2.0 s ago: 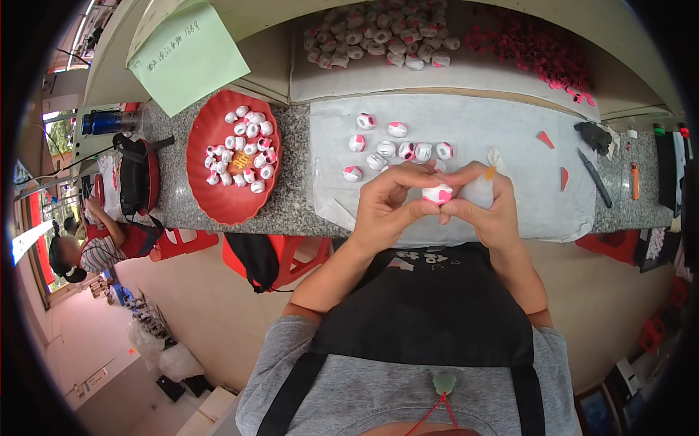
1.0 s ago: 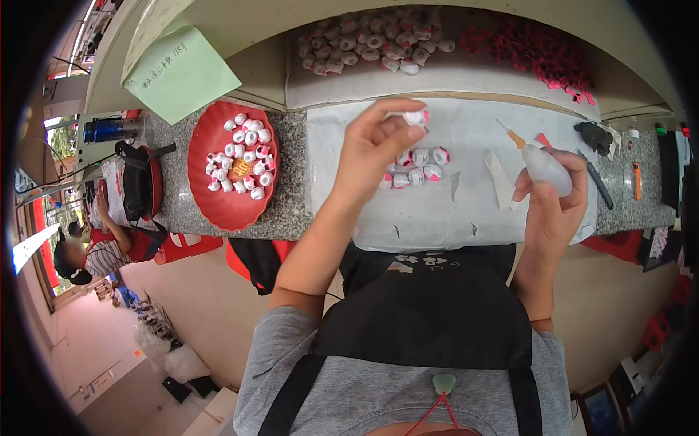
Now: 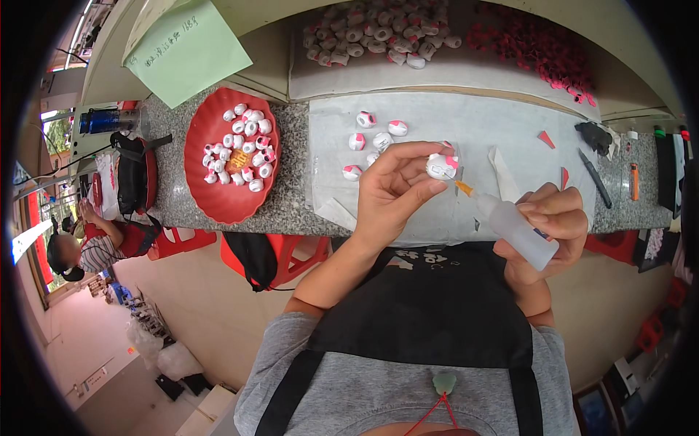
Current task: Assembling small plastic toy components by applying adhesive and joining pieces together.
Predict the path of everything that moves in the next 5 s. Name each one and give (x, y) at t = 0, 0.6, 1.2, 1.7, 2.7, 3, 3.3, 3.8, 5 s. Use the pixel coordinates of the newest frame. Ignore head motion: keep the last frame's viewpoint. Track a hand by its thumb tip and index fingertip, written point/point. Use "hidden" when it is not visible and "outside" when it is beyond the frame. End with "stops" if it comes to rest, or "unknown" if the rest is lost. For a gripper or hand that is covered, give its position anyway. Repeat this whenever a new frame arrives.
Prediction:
translucent glue bottle with orange needle tip: (518, 230) (520, 232) (518, 232) (516, 226) (512, 209) (532, 139) (495, 49) (526, 72) (487, 182)
white and pink toy head: (442, 166) (442, 168) (443, 172) (447, 169) (431, 157) (390, 138) (388, 146) (414, 143) (453, 169)
small pink plastic toy piece: hidden hidden hidden hidden hidden hidden hidden (501, 67) (455, 174)
left hand: (441, 186)/(435, 146) (442, 188)/(433, 146) (445, 192)/(441, 154) (447, 187)/(448, 153) (436, 176)/(434, 143) (397, 159)/(383, 122) (393, 163)/(377, 125) (415, 162)/(405, 125) (440, 185)/(444, 157)
right hand: (483, 251)/(535, 221) (485, 251)/(536, 224) (483, 254)/(533, 223) (483, 242)/(533, 214) (478, 225)/(529, 196) (514, 142)/(527, 122) (491, 53)/(492, 38) (509, 72)/(513, 66) (449, 188)/(459, 156)

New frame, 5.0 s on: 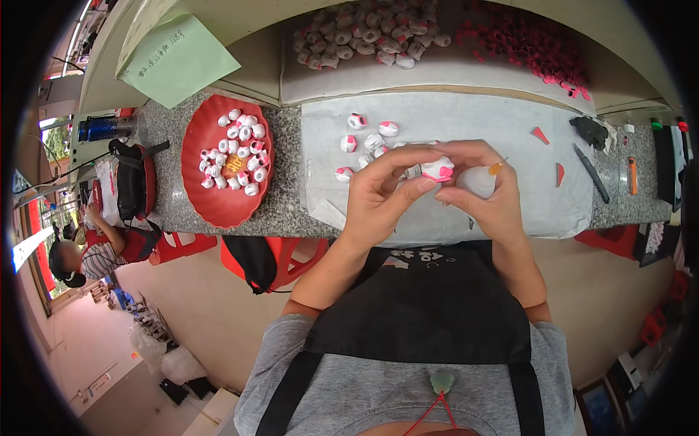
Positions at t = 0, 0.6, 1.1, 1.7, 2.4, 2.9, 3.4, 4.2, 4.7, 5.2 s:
translucent glue bottle with orange needle tip: (477, 181) (481, 182) (480, 166) (504, 172) (508, 234) (498, 235) stops
white and pink toy head: (437, 169) (442, 178) (386, 154) hidden hidden hidden hidden hidden hidden hidden
white and pink toy head: hidden hidden hidden (397, 65) (420, 167) (424, 166) (422, 167) (425, 168) stops
left hand: (430, 185)/(433, 157) (434, 192)/(439, 170) (391, 162)/(395, 142) (396, 73)/(395, 59) (420, 185)/(411, 143) (424, 186)/(416, 144) (421, 186)/(413, 145) (425, 187)/(419, 146) (432, 192)/(428, 155) (429, 189)/(428, 153)
right hand: (440, 188)/(448, 155) (442, 196)/(449, 172) (448, 174)/(448, 133) (500, 182)/(507, 150) (473, 243)/(522, 220) (460, 248)/(508, 224) stops

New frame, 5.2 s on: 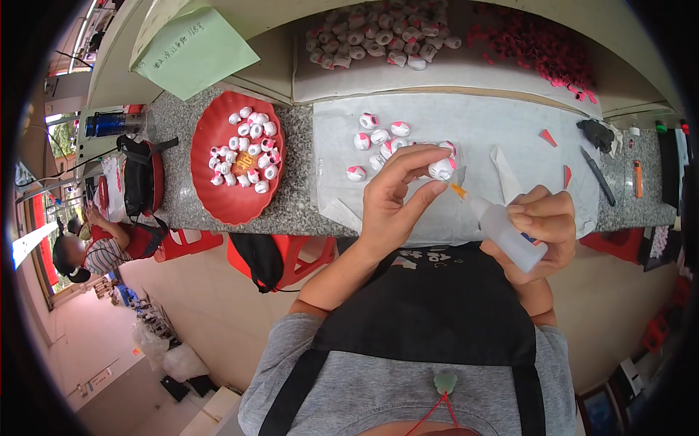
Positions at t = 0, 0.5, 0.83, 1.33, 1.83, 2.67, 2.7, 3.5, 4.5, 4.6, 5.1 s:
translucent glue bottle with orange needle tip: (509, 233) (532, 173) (503, 65) (532, 158) (504, 181) (491, 181) (490, 181) (493, 183) (514, 174) (519, 175) (548, 186)
white and pink toy head: (441, 168) (407, 151) (394, 141) (418, 143) (448, 164) (455, 179) (455, 179) (460, 179) hidden hidden hidden
white and pink toy head: (416, 63) (416, 63) (416, 63) (416, 63) (416, 63) (416, 63) (416, 63) (416, 63) (427, 52) (427, 51) (425, 152)
small pink plastic toy piece: hidden hidden hidden (486, 139) (451, 173) (460, 184) (460, 184) (465, 183) hidden hidden hidden
left hand: (440, 188)/(440, 152) (410, 169)/(401, 132) (397, 156)/(383, 122) (420, 162)/(410, 124) (441, 180)/(446, 150) (444, 195)/(450, 170) (444, 194)/(449, 169) (449, 196)/(452, 169) (415, 73)/(422, 61) (416, 70)/(423, 60) (422, 166)/(412, 134)
right hand: (475, 247)/(517, 222) (511, 176)/(538, 156) (502, 71)/(503, 54) (500, 147)/(501, 143) (468, 179)/(471, 171) (454, 196)/(458, 166) (453, 196)/(458, 167) (460, 194)/(463, 167) (495, 176)/(501, 142) (507, 183)/(516, 153) (526, 202)/(555, 172)

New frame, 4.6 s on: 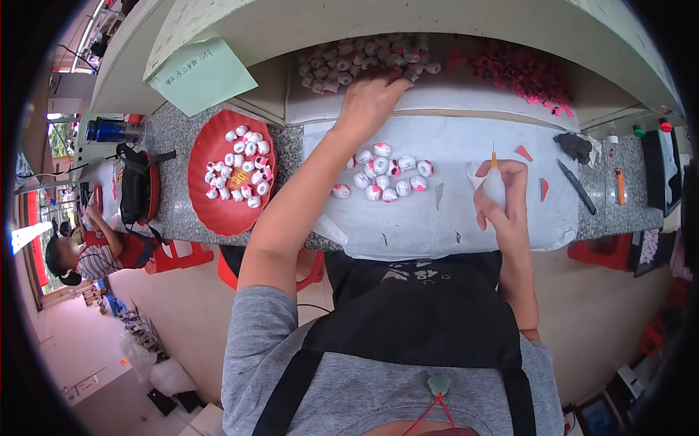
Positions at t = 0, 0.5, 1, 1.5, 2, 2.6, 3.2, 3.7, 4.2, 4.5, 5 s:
translucent glue bottle with orange needle tip: (494, 189) (515, 194) (487, 239) (481, 240) (483, 243) (480, 243) (487, 220) (472, 71) (502, 131) (493, 177) (484, 196)
white and pink toy head: (411, 76) (402, 168) (409, 184) (411, 182) (409, 182) (414, 185) (410, 178) (376, 164) (395, 165) (403, 167) (418, 179)
small pink plastic toy piece: hidden hidden hidden hidden hidden hidden hidden hidden (480, 120) (455, 170) (432, 194)
left hand: (401, 95)/(407, 84) (401, 181)/(392, 153) (408, 202)/(400, 172) (411, 201)/(402, 164) (410, 200)/(400, 163) (417, 204)/(409, 169) (408, 196)/(406, 168) (377, 178)/(363, 148) (397, 183)/(389, 152) (406, 183)/(396, 148) (416, 195)/(413, 165)
right hand: (482, 197)/(491, 168) (494, 209)/(523, 182) (452, 258)/(499, 230) (446, 259)/(491, 232) (447, 258)/(493, 234) (445, 259)/(490, 235) (458, 233)/(498, 207) (465, 76)/(469, 61) (480, 124)/(480, 118) (460, 176)/(464, 173) (442, 201)/(446, 194)

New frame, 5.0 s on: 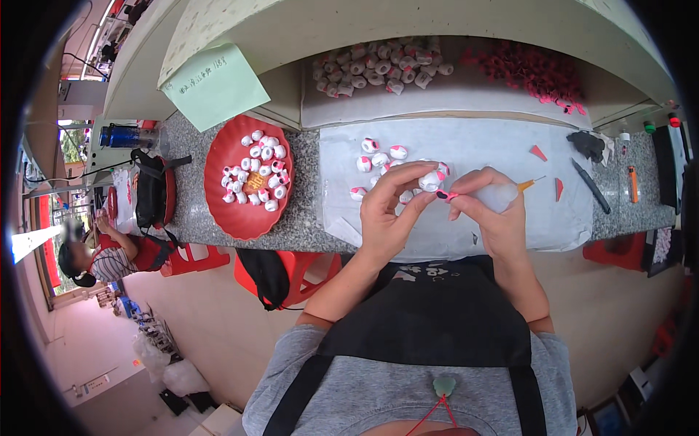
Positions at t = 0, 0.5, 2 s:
translucent glue bottle with orange needle tip: (497, 196) (487, 194) (480, 202)
white and pink toy head: (431, 181) (436, 182) (442, 197)
left hand: (430, 196)/(426, 167) (436, 200)/(434, 175) (430, 209)/(435, 187)
right hand: (456, 202)/(460, 195) (449, 196)/(456, 186) (445, 211)/(447, 189)

